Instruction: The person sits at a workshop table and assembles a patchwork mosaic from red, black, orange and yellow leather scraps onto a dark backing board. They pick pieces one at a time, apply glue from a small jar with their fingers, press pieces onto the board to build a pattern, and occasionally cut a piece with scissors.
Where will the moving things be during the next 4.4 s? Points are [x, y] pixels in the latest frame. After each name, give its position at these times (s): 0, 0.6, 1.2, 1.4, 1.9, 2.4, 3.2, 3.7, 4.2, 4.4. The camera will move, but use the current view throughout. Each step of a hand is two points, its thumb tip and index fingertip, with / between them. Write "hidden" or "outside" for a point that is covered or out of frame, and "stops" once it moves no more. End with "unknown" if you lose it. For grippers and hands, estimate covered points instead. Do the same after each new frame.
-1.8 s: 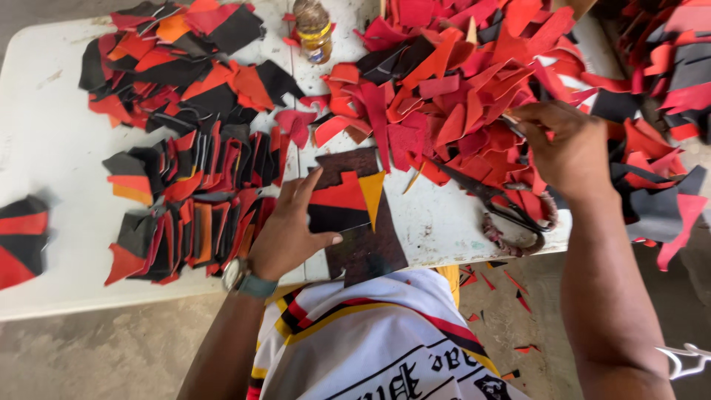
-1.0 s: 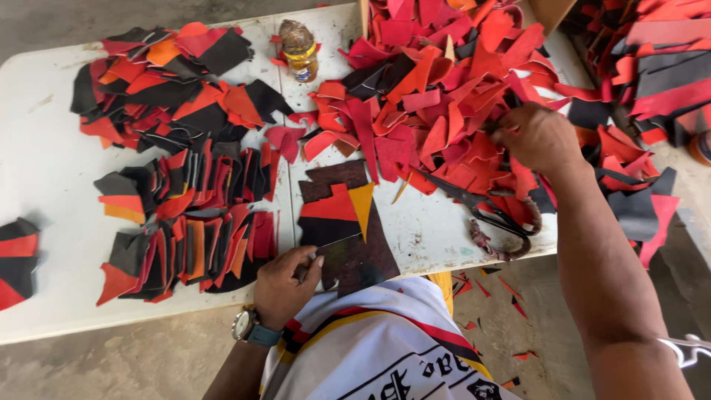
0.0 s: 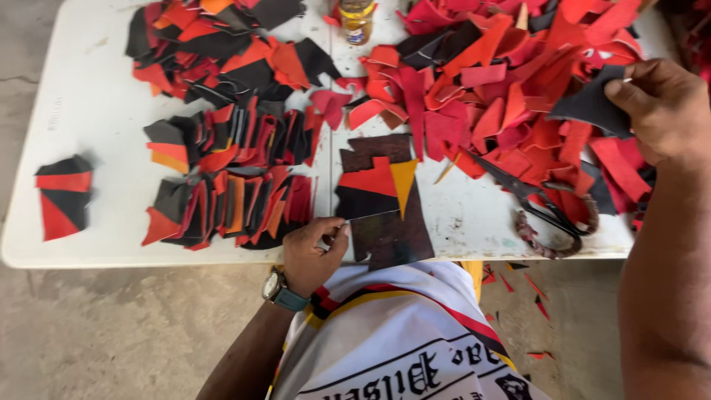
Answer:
pointed black leather scrap: [594, 103] [569, 120] [583, 115] [584, 100] [590, 107] [596, 114] stops
long rounded black leather scrap: [439, 46] [452, 44] outside outside outside [459, 48] [441, 71] [457, 77] stops
bunch of red and black leather scraps: hidden hidden hidden hidden [483, 27] [590, 42] [565, 61] [545, 74] stops
black leather strip: hidden hidden hidden hidden hidden hidden hidden [468, 36] [501, 124] [491, 124]
left hand: [350, 228]/[345, 218] [428, 63]/[448, 23] outside outside outside [457, 39]/[455, 37] [419, 74]/[412, 66] [458, 40]/[464, 31] [486, 120]/[502, 104] [481, 114]/[498, 102]
right hand: [606, 94]/[617, 95] [570, 127]/[588, 118] [584, 115]/[612, 104] [561, 87]/[575, 78] [490, 45]/[504, 3] [654, 4]/[602, 4] [584, 46]/[586, 44] [621, 126]/[621, 123] [519, 130]/[524, 109] [513, 141]/[509, 129]

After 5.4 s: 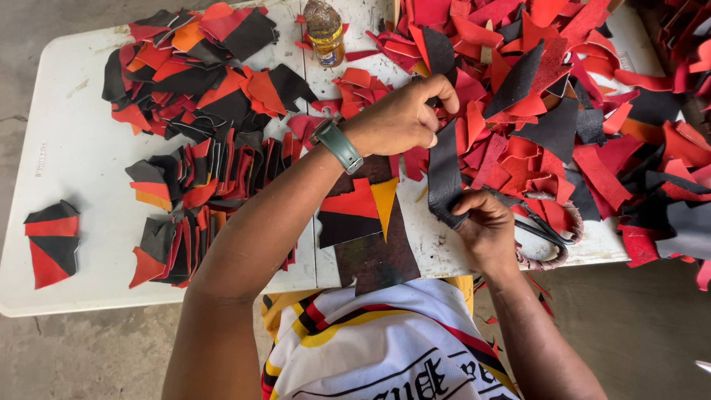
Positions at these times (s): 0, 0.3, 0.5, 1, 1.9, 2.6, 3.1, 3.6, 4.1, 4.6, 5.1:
black leather strip: [444, 172] [428, 186] [440, 190] [493, 189] hidden hidden hidden hidden hidden hidden hidden
angular black leather scrap: hidden hidden hidden hidden hidden [554, 123] [629, 88] [651, 90] hidden hidden hidden
tapered black leather scrap: hidden hidden hidden hidden hidden hidden hidden hidden [641, 83] [582, 70] [442, 68]
left hand: [433, 141]/[450, 110] [415, 155]/[426, 135] [450, 174]/[455, 168] [507, 162]/[499, 150] [492, 121]/[493, 111] [485, 110]/[473, 110] [442, 34]/[434, 26] [423, 54]/[423, 45] [515, 78]/[494, 84] [536, 42]/[533, 49] [437, 63]/[428, 51]
right hand: [446, 214]/[456, 211] [432, 223]/[442, 215] [428, 214]/[437, 204] [482, 210]/[487, 185] [662, 112]/[679, 82] [527, 160]/[547, 122] [643, 99]/[680, 59] [659, 80]/[695, 53] [663, 76]/[695, 60] [613, 78]/[627, 70] [662, 105]/[683, 94]

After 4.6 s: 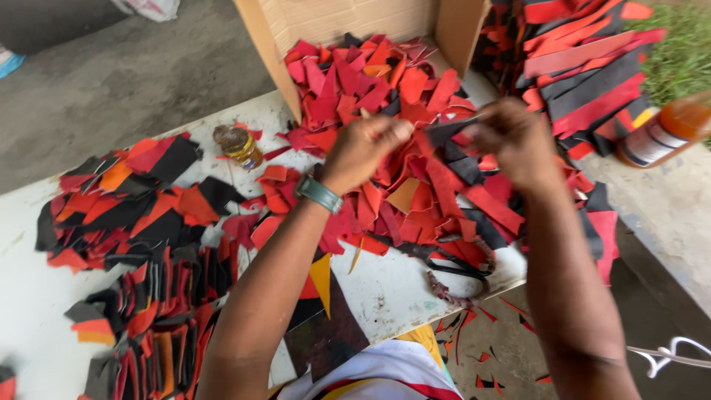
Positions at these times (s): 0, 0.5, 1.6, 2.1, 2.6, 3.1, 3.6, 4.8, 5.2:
tapered black leather scrap: [447, 131] [344, 150] [327, 180] [321, 169] [349, 167] [336, 174] [318, 183] stops
wide dark grey leather scrap: hidden hidden hidden hidden [424, 89] [400, 129] [528, 92] hidden hidden
left hand: [399, 123]/[403, 125] [341, 146]/[330, 139] [335, 186]/[322, 173] [324, 170]/[316, 157] [351, 170]/[341, 158] [350, 140]/[348, 117] [326, 129]/[324, 131] [317, 148]/[317, 148] [327, 154]/[326, 148]
right hand: [471, 132]/[479, 123] [514, 143]/[524, 131] [415, 108]/[412, 104] [413, 114]/[407, 100] [433, 96]/[429, 84] [415, 127]/[409, 114] [529, 88]/[539, 81] [521, 110]/[522, 101] [520, 119]/[527, 122]

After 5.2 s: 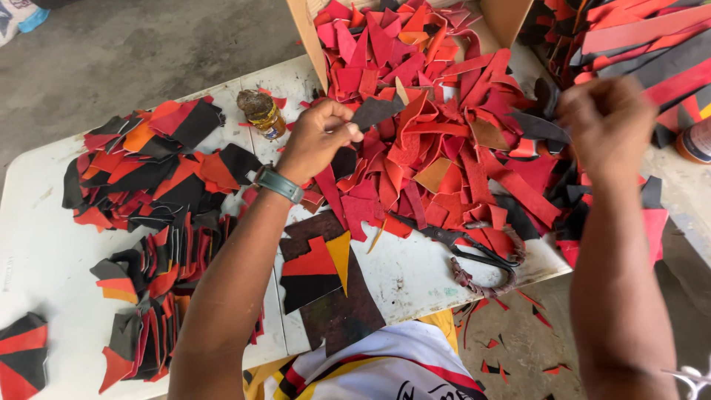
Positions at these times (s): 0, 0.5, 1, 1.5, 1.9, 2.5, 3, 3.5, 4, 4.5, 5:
red, black and yellow leather patchwork: [315, 269] [315, 269] [315, 269] [326, 284] [326, 286] [330, 283] [320, 288] [320, 288] [320, 288] [320, 288] [332, 281]
small black leather wedge: [377, 111] [363, 181] [363, 202] [374, 216] [371, 275] [370, 274] [366, 273] [366, 273] [366, 273] [366, 273] [359, 277]
left hand: [354, 126]/[353, 120] [364, 230]/[368, 212] [317, 223]/[319, 216] [323, 255]/[317, 230] [333, 317]/[311, 267] [334, 317]/[315, 268] [324, 308]/[295, 258] [247, 319]/[227, 296] [296, 322]/[283, 302] [266, 309]/[257, 293] [332, 293]/[310, 263]
right hand: [571, 100]/[578, 103] [379, 197]/[375, 183] [380, 208]/[378, 204] [400, 222]/[400, 203] [396, 281]/[395, 270] [394, 280]/[394, 271] [404, 278]/[409, 257] [425, 294]/[433, 291] [406, 299]/[407, 289] [399, 305]/[401, 276] [379, 305]/[373, 281]

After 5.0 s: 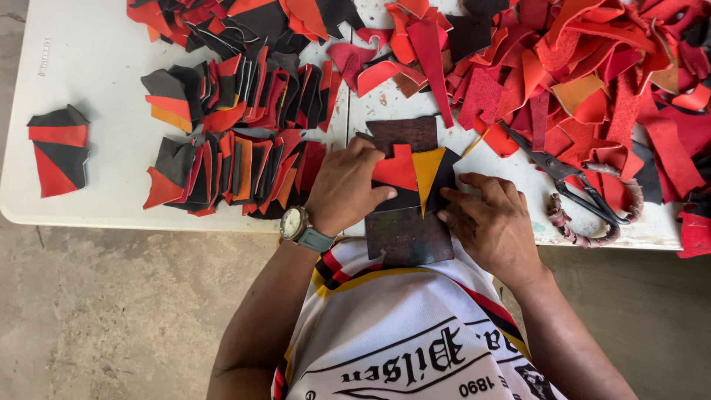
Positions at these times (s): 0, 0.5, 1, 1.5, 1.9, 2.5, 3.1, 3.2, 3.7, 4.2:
red, black and yellow leather patchwork: [403, 178] [419, 160] [423, 93] [419, 99] [422, 112] [416, 99] [413, 114] [415, 112] [408, 122] [407, 107]
small black leather wedge: [443, 181] [452, 185] [467, 192] stops
left hand: [392, 192]/[379, 153] [398, 165]/[397, 138] [433, 104]/[423, 70] [430, 118]/[424, 94] [430, 141]/[429, 115] [422, 124]/[420, 107] [422, 147]/[425, 136] [423, 138]/[423, 125] [421, 141]/[418, 129] [435, 121]/[424, 92]
right hand: [444, 218]/[446, 192] [467, 171]/[465, 157] [472, 116]/[461, 118] [445, 138]/[447, 130] [443, 156]/[449, 128] [440, 151]/[450, 124] [428, 164]/[434, 141] [443, 154]/[443, 130] [430, 150]/[428, 133] [459, 124]/[453, 119]

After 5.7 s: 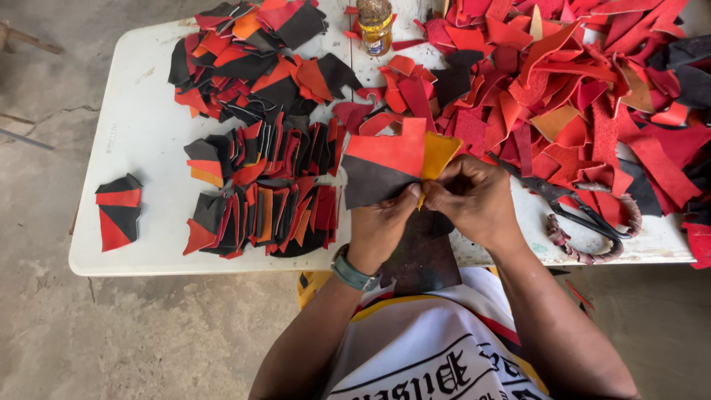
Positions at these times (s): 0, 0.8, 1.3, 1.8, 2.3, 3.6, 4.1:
red, black and yellow leather patchwork: [398, 162] [404, 201] [404, 212] [400, 214] [396, 224] stops
small black leather wedge: [440, 223] [454, 196] [476, 158] [482, 200] [454, 216] [444, 216] [445, 213]
left hand: [421, 189]/[417, 180] [413, 204]/[399, 179] [399, 191]/[386, 177] [409, 188]/[398, 176] [402, 196]/[392, 185] stops
right hand: [427, 185]/[433, 182] [460, 222]/[462, 206] [494, 174]/[504, 168] [479, 198]/[487, 191] [472, 235]/[473, 229] [460, 253]/[457, 237] [462, 245]/[466, 224]

